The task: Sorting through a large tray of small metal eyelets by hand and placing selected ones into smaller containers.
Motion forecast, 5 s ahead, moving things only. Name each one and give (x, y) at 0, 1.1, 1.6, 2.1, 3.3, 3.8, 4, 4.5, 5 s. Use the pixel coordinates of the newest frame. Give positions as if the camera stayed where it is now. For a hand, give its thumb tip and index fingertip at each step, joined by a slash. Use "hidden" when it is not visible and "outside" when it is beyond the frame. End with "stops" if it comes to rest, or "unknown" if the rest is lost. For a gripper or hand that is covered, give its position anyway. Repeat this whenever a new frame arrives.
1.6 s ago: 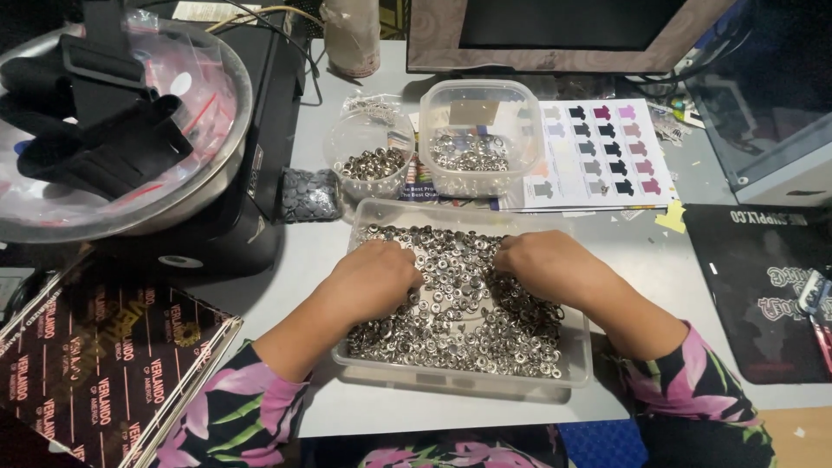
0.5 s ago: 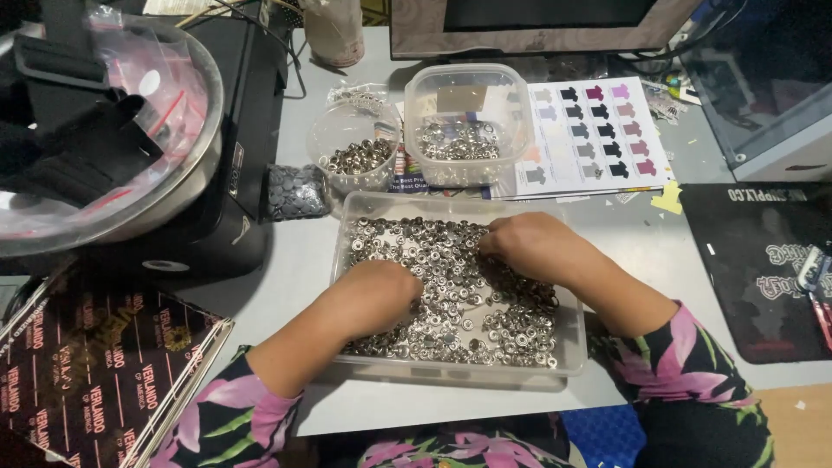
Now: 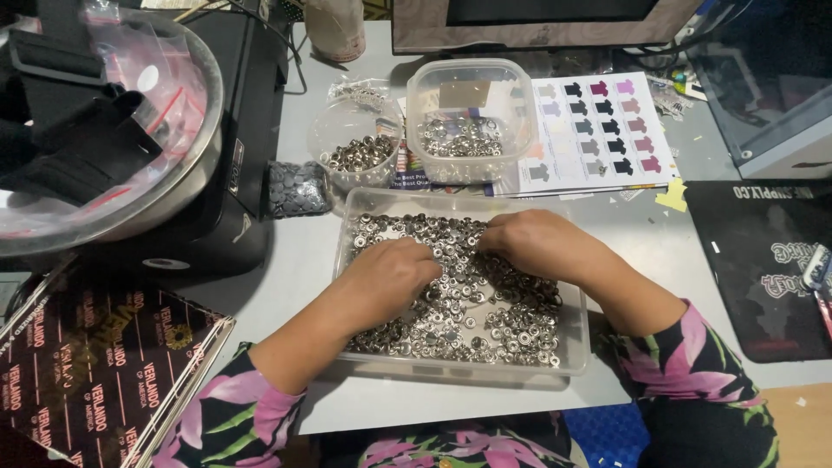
small silver metal eyelet: hidden hidden hidden hidden hidden (550, 111) (509, 99) hidden hidden
left hand: (424, 273)/(429, 284) (425, 274)/(433, 272) (403, 296)/(420, 307) (418, 326)/(417, 311) (427, 337)/(424, 309) (416, 331)/(418, 307) (418, 325)/(419, 303) (385, 223)/(390, 225) (421, 237)/(422, 237)
right hand: (495, 247)/(482, 250) (510, 269)/(493, 280) (494, 266)/(477, 279) (526, 294)/(512, 286) (490, 262)/(479, 267) (554, 122)/(541, 120) (525, 118)/(507, 103) (518, 253)/(493, 224) (508, 258)/(482, 230)

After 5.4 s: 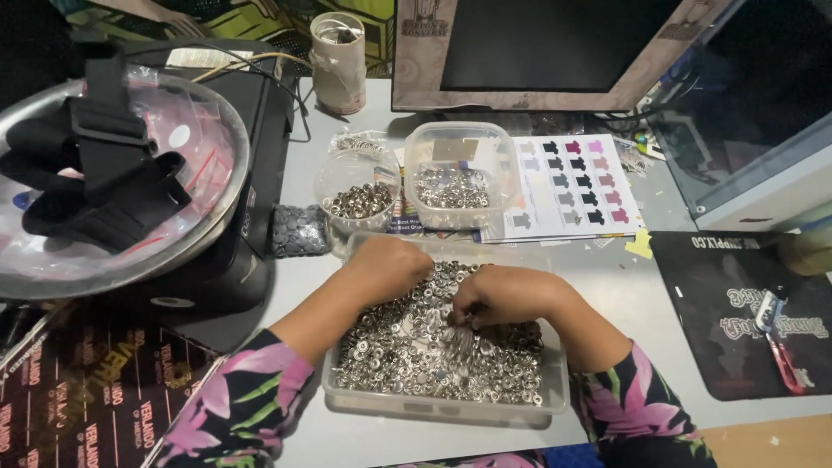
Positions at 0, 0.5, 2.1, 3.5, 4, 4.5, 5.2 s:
left hand: (426, 270)/(425, 273) (365, 203)/(371, 189) (423, 252)/(425, 240) (272, 291)/(265, 291) unknown
right hand: (474, 323)/(455, 326) (508, 284)/(489, 290) (494, 297)/(483, 296) (487, 340)/(452, 326) (490, 323)/(491, 335) (527, 276)/(501, 283) (515, 281)/(491, 277)

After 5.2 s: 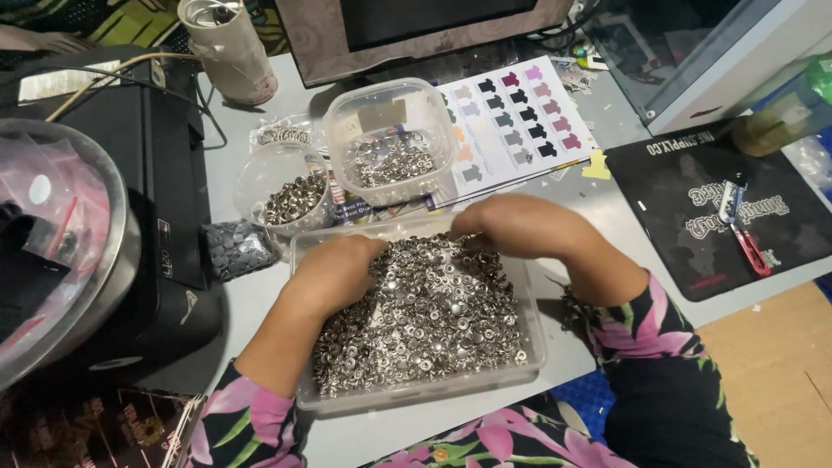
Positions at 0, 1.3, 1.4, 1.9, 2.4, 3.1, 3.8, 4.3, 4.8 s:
small silver metal eyelet: hidden hidden hidden hidden hidden (467, 137) (412, 133) hidden hidden
left hand: (366, 283)/(380, 255) (383, 286)/(383, 256) (382, 286)/(382, 256) (383, 285)/(382, 256) (381, 286)/(380, 256) (381, 286)/(380, 255) (374, 289)/(379, 256) (373, 292)/(377, 284) (368, 276)/(382, 280)
right hand: (475, 242)/(450, 244) (480, 252)/(478, 262) (481, 255)/(484, 263) (461, 269)/(458, 275) (495, 262)/(495, 270) (475, 139)/(460, 146) (435, 146)/(416, 144) (441, 308)/(408, 304) (482, 262)/(467, 273)

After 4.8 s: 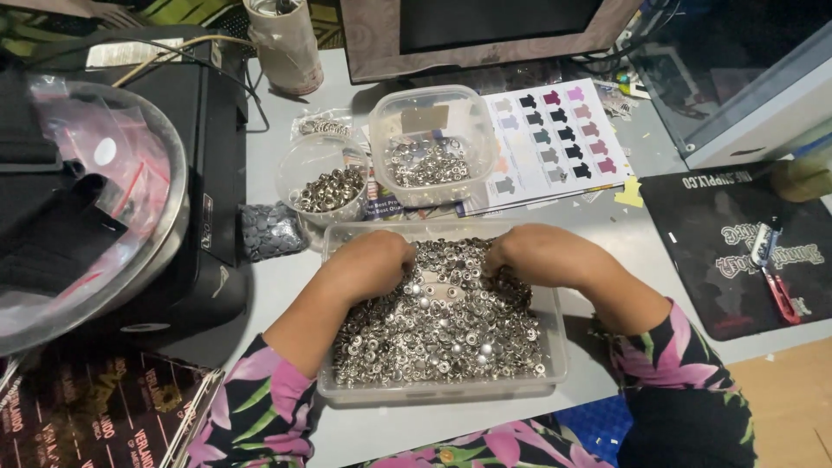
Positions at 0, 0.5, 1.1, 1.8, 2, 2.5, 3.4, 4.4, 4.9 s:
left hand: (394, 272)/(407, 278) (399, 267)/(418, 267) (409, 265)/(423, 259) (412, 271)/(419, 262) (411, 274)/(418, 261) (403, 280)/(414, 260) (409, 277)/(417, 259) (369, 210)/(365, 225) (388, 168)/(381, 176)
right hand: (510, 272)/(493, 281) (504, 278)/(498, 282) (505, 267)/(493, 270) (495, 367)/(504, 372) (488, 350)/(496, 361) (475, 264)/(460, 265) (467, 297)/(465, 304) (459, 266)/(450, 267) (460, 283)/(450, 277)

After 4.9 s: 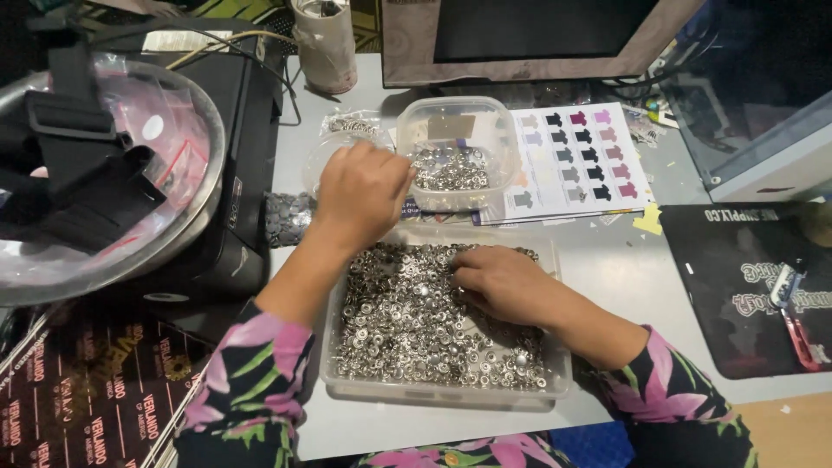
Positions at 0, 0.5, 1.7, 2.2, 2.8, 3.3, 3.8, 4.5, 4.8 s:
left hand: (410, 172)/(402, 179) (412, 229)/(429, 206) (391, 288)/(403, 297) (406, 275)/(413, 286) (416, 297)/(417, 303) (414, 304)/(415, 305) (412, 307)/(416, 303) (414, 315)/(411, 308) (413, 315)/(412, 307)
right hand: (469, 292)/(459, 285) (482, 341)/(451, 344) (499, 286)/(478, 289) (484, 296)/(473, 307) (494, 326)/(473, 349) (491, 311)/(486, 316) (484, 316)/(477, 326) (480, 295)/(474, 304) (492, 295)/(482, 296)

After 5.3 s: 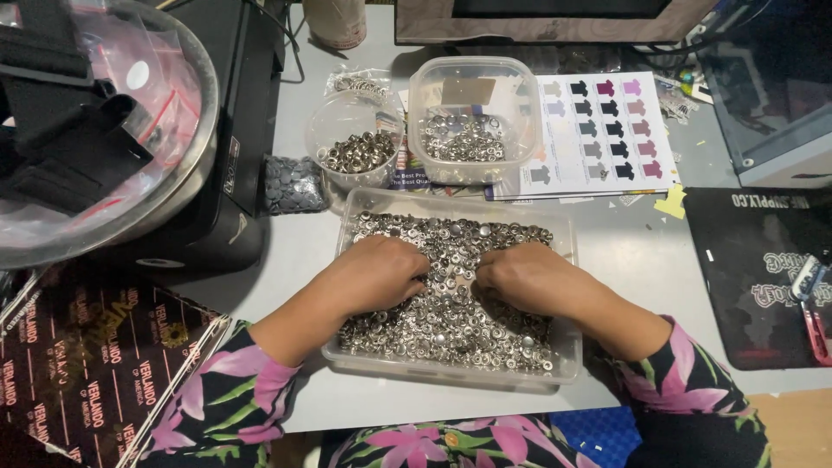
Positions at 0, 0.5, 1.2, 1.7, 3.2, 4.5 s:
left hand: (418, 288)/(417, 281) (415, 290)/(418, 281) (416, 290)/(416, 279) (429, 244)/(431, 239) (395, 277)/(410, 283) (404, 316)/(416, 319)
right hand: (494, 291)/(484, 294) (498, 295)/(488, 297) (509, 277)/(498, 276) (541, 99)/(529, 85) (490, 319)/(478, 325) (483, 321)/(473, 325)

